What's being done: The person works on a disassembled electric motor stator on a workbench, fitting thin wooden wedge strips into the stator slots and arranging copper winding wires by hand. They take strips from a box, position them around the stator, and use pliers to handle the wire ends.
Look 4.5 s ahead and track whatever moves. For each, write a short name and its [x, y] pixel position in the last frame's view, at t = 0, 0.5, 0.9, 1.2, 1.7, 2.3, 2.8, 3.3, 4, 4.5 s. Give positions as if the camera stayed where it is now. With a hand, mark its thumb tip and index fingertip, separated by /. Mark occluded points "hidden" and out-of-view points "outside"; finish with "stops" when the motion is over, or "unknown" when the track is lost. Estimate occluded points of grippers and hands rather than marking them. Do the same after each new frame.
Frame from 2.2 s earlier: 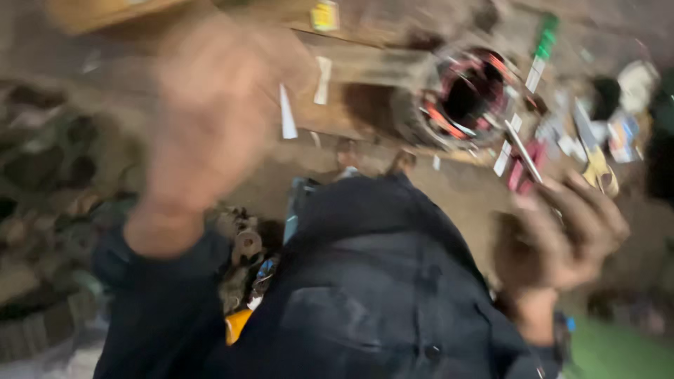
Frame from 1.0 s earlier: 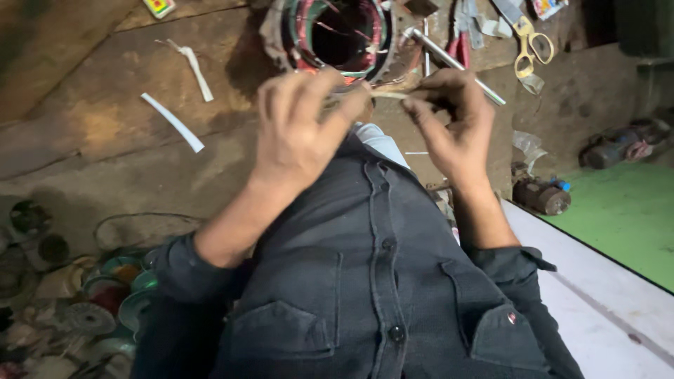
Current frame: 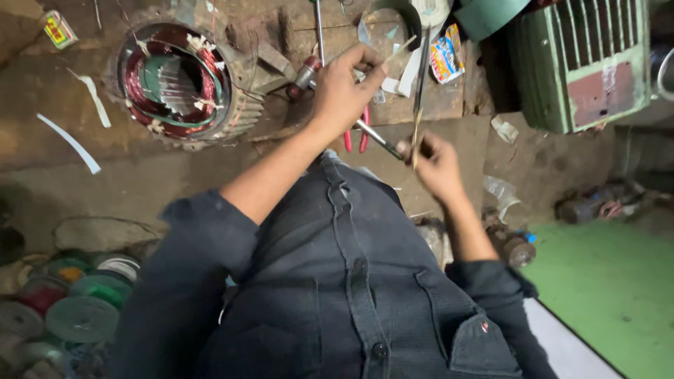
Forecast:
brass-handled scissors: [419, 111] [418, 108] [473, 81] stops
thin cream insulation sleeve: [396, 53] [429, 65] [456, 75] [481, 84] [506, 109] [477, 111] [468, 128] [507, 118] [511, 170] [485, 117]
left hand: [383, 68]/[376, 64] [400, 89]/[397, 78] [450, 160]/[458, 150] [285, 128]/[271, 117] [368, 153]/[379, 136] [383, 157]/[398, 144] [389, 167]/[409, 141] [425, 170]/[417, 157] [437, 198]/[430, 175] [376, 158]/[376, 148]
right hand: [404, 146]/[406, 151] [415, 139]/[417, 150] [449, 110]/[438, 122] [474, 113]/[458, 117] [464, 146]/[473, 125] [437, 137]/[468, 123] [434, 141]/[467, 131] [466, 138]/[496, 132] [462, 188]/[484, 178] [443, 147]/[445, 139]

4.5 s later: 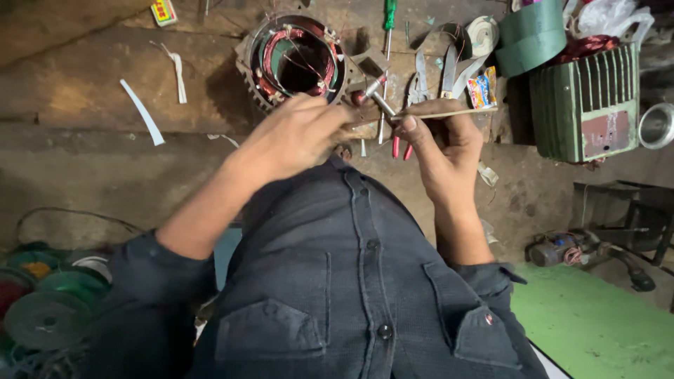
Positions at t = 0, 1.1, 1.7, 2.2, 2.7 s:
thin cream insulation sleeve: [448, 114] [339, 147] [334, 114] stops
cardboard box of sleeve scraps: [53, 21] hidden hidden outside outside
left hand: [344, 133]/[346, 119] [291, 137]/[305, 123] unknown
right hand: [407, 122]/[409, 116] [415, 214]/[410, 205] [459, 187]/[459, 188] [481, 182]/[482, 177] [479, 156]/[482, 151]

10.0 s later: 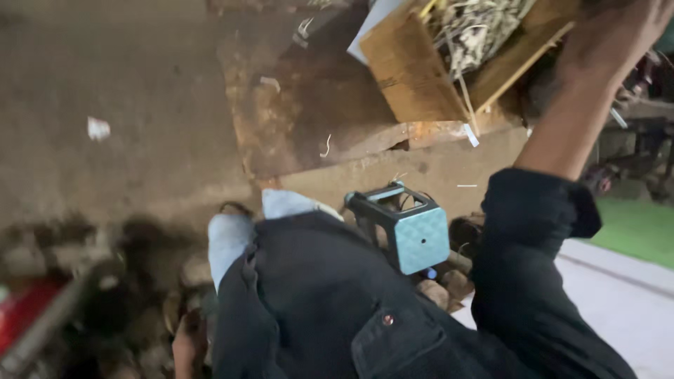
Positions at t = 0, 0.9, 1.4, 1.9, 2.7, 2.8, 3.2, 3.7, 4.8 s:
brass-handled scissors: [633, 81] [633, 81] [633, 81] [633, 81] [633, 81] [632, 86] [634, 84] [638, 105] outside
thin cream insulation sleeve: hidden [489, 238] [595, 177] [671, 88] outside outside [646, 74] [641, 79] outside
left hand: [207, 302]/[196, 291] [478, 229]/[482, 219] [499, 154]/[497, 146] [570, 125]/[572, 117] outside outside [636, 81]/[629, 79] [629, 83]/[629, 78] [652, 77]/[657, 66]
right hand: outside [488, 252]/[502, 248] [602, 200]/[610, 200] [673, 86]/outside [655, 110]/[644, 115] [636, 96]/[632, 99] [631, 97]/[620, 100] [640, 117]/[627, 129] outside

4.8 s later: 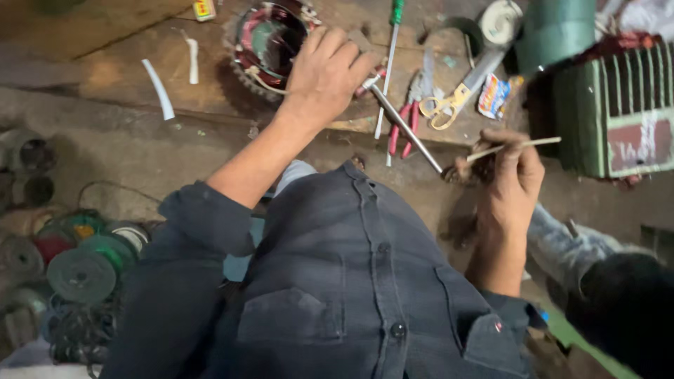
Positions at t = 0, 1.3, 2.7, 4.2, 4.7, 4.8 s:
brass-handled scissors: [460, 95] [460, 95] [460, 95] [539, 117] [379, 79] [342, 71]
thin cream insulation sleeve: [514, 145] [474, 123] [419, 57] [318, 10] stops
left hand: [361, 70]/[370, 53] [387, 109]/[412, 95] [363, 68]/[387, 41] [139, 22]/[131, 12] unknown
right hand: [514, 146]/[488, 138] [451, 119]/[462, 111] [390, 58]/[393, 49] [519, 127]/[516, 139] unknown

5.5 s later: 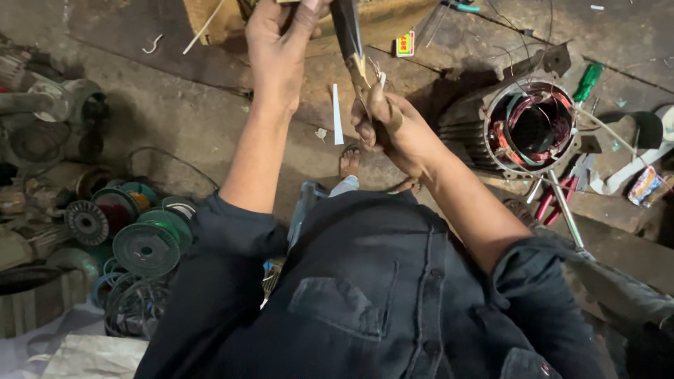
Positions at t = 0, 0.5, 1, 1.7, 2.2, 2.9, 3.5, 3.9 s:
brass-handled scissors: [358, 68] [391, 124] [387, 84] stops
yellowish insulation sleeve: [300, 2] [323, 109] [437, 176] outside outside outside outside [624, 269]
left hand: outside [331, 110]/[334, 114] [428, 181]/[430, 176] [657, 287]/[670, 276] [656, 287]/[669, 276] [666, 280]/[665, 258] [652, 287]/[667, 246] [529, 203]/[548, 194]
right hand: [379, 93]/[358, 119] [385, 146]/[374, 154] [449, 201]/[451, 173] outside outside outside outside [605, 254]/[627, 260]

